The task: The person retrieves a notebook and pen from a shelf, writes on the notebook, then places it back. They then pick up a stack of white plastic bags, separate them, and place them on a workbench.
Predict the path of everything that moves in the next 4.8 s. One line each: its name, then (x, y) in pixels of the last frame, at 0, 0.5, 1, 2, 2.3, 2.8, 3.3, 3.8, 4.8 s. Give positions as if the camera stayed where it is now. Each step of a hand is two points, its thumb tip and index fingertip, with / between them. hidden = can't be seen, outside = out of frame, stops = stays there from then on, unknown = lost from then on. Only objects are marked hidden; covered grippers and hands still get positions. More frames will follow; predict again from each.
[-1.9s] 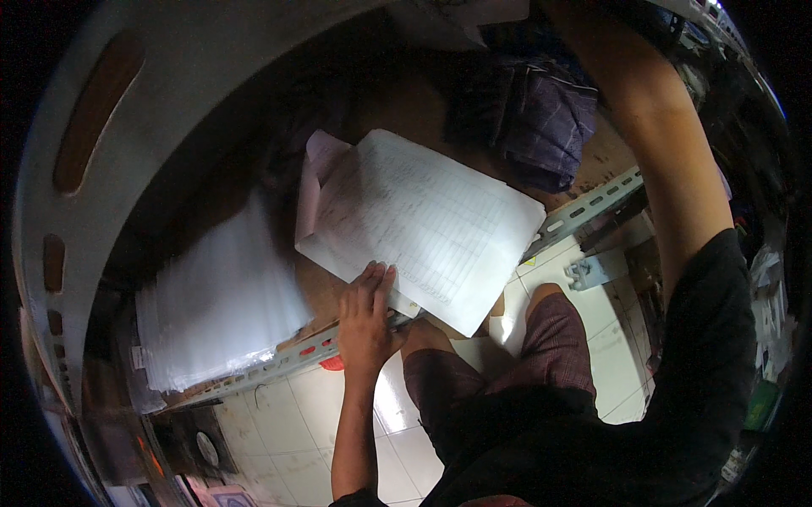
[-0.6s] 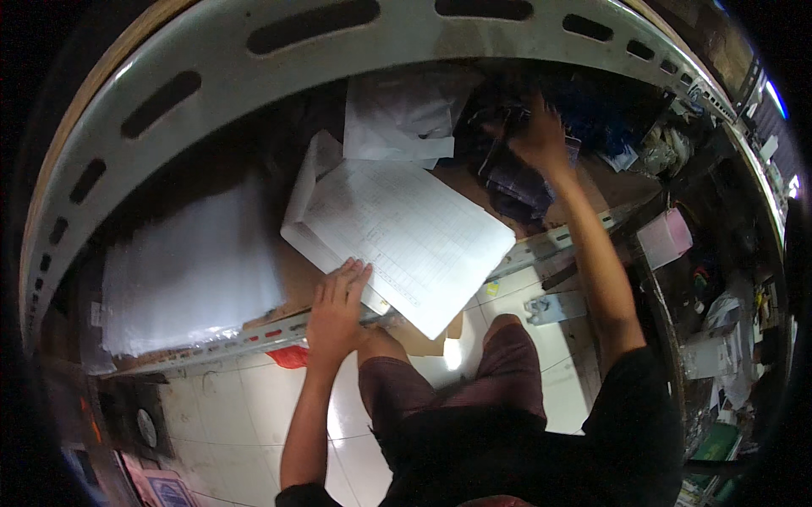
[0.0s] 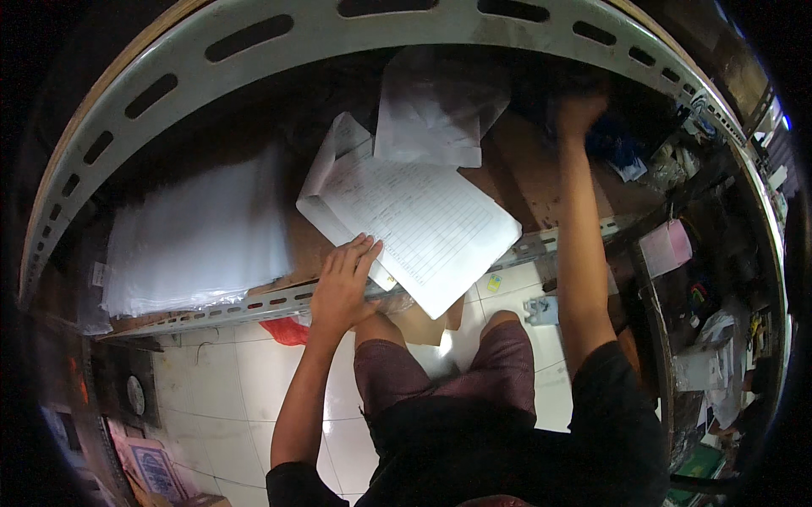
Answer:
black pen: hidden (517, 157) (512, 184) (445, 187) (442, 198) stops
folded dark purple cloth: (565, 95) (463, 115) (454, 117) stops
left hand: (375, 301)/(378, 244) (376, 297)/(380, 241) (378, 297)/(381, 239) (388, 292)/(397, 235) stops
right hand: (550, 76)/(572, 64) (483, 131)/(486, 120) (457, 160)/(451, 161) (416, 217)/(409, 206) (414, 233)/(410, 223) stops

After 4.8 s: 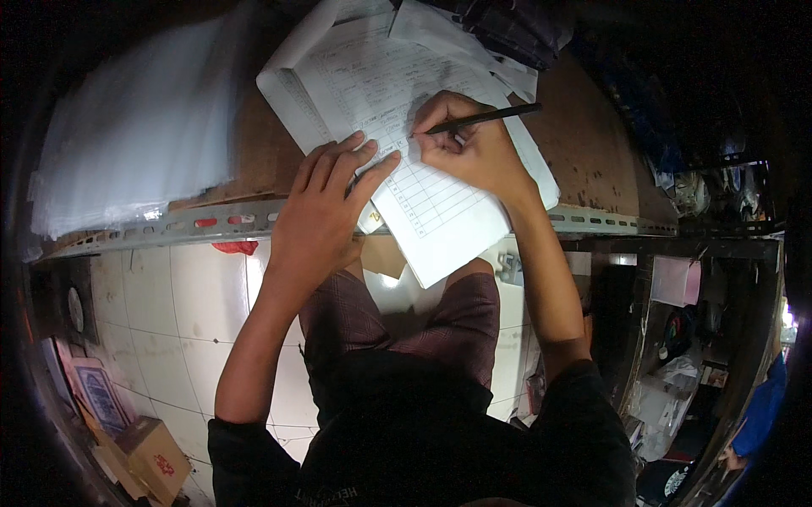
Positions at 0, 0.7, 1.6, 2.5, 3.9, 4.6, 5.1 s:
black pen: (477, 119) (478, 113) (511, 103) (499, 110) (505, 108) (516, 103) (510, 102)
right hand: (421, 150)/(423, 139) (423, 145)/(426, 133) (455, 134)/(456, 121) (445, 134)/(448, 121) (452, 132)/(455, 120) (458, 128)/(462, 114) (455, 126)/(459, 113)

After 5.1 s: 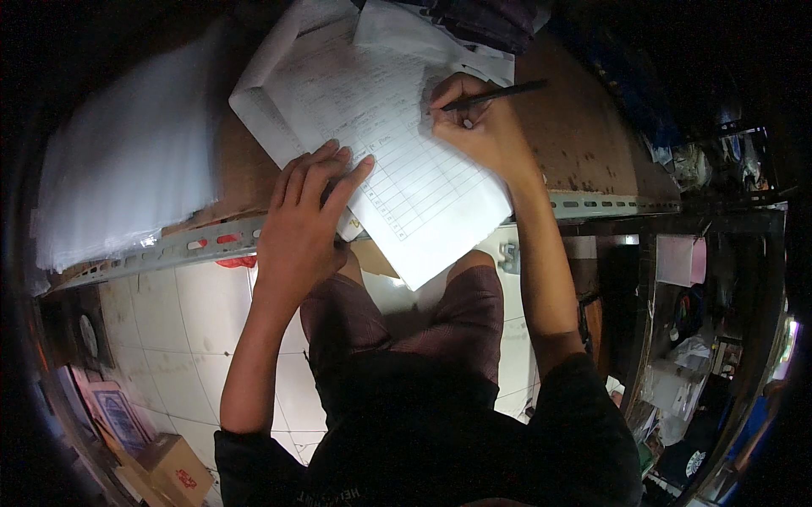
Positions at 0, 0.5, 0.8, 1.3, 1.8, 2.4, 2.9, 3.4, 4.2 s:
black pen: (488, 96) (493, 98) (498, 97) (503, 90) (497, 96) (498, 95) (500, 94) (508, 95) (509, 95)
right hand: (434, 128)/(437, 113) (431, 129)/(436, 112) (433, 127)/(439, 109) (445, 120)/(449, 107) (445, 125)/(447, 108) (448, 123)/(449, 107) (448, 123)/(450, 108) (449, 120)/(452, 106) (457, 122)/(460, 101)

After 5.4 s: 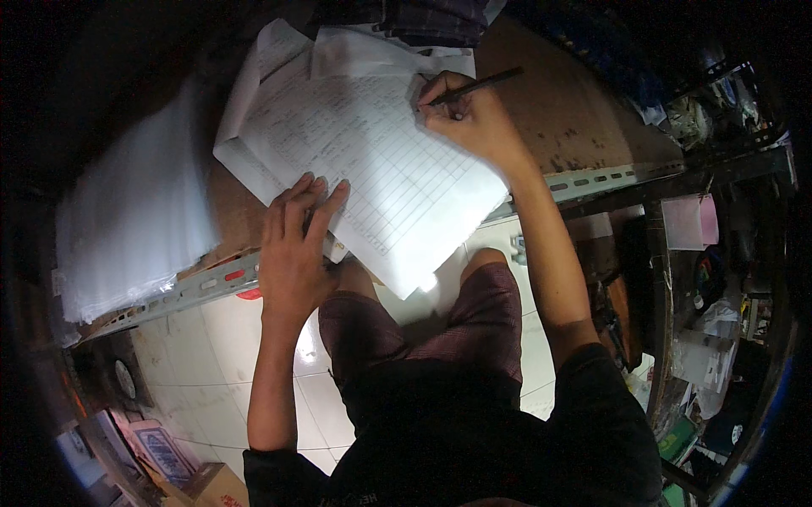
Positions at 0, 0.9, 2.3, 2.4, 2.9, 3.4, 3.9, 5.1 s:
black pen: (472, 87) (466, 87) (527, 75) (525, 76) (482, 63) (469, 58) (516, 67) (357, 127)
left hand: (341, 261)/(341, 189) (337, 264)/(342, 190) (344, 256)/(344, 181) (343, 257)/(341, 182) (313, 251)/(313, 182) (316, 249)/(319, 178) (335, 251)/(340, 183) (346, 243)/(354, 173)
right hand: (425, 124)/(425, 109) (422, 122)/(422, 108) (477, 59)/(484, 63) (475, 60)/(482, 60) (437, 60)/(441, 57) (445, 48)/(436, 56) (475, 51)/(466, 57) (502, 361)/(504, 339)

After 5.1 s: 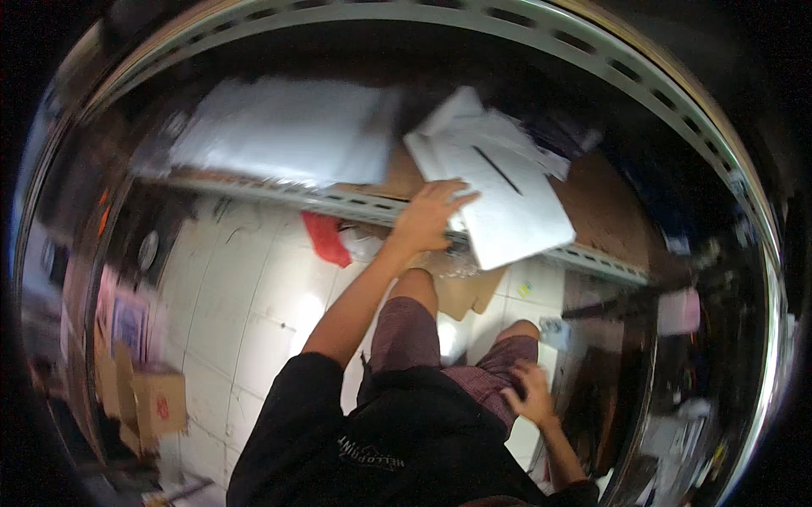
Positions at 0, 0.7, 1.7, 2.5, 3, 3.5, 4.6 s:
left hand: (446, 239)/(477, 194) (443, 235)/(450, 209) (332, 435)/(342, 431) (253, 430)/(261, 424) outside outside unknown
right hand: (506, 387)/(514, 367) (458, 450)/(466, 434) outside outside outside outside unknown

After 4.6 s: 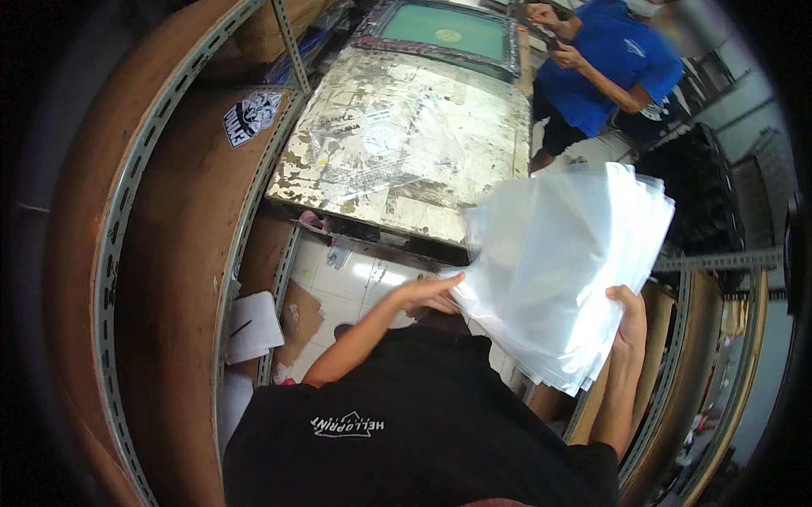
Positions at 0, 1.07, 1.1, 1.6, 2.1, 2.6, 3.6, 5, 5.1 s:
thick stack of white plastic bags: (567, 269) (618, 228) (619, 223) (521, 64) (531, 48) (482, 32) (213, 215) (227, 183) (227, 183)
left hand: (459, 272)/(461, 285) (553, 162)/(568, 107) (557, 153)/(574, 95) (537, 59)/(527, 35) (555, 25)/(550, 6) outside (180, 266)/(189, 272) (317, 173)/(315, 160) (386, 161)/(394, 149)
right hand: (612, 295)/(607, 273) (669, 254)/(668, 239) (668, 243)/(670, 230) (563, 77)/(552, 49) (599, 60)/(613, 37) (496, 154)/(466, 143) (238, 174)/(243, 167) (464, 168)/(462, 162) (465, 168)/(464, 163)

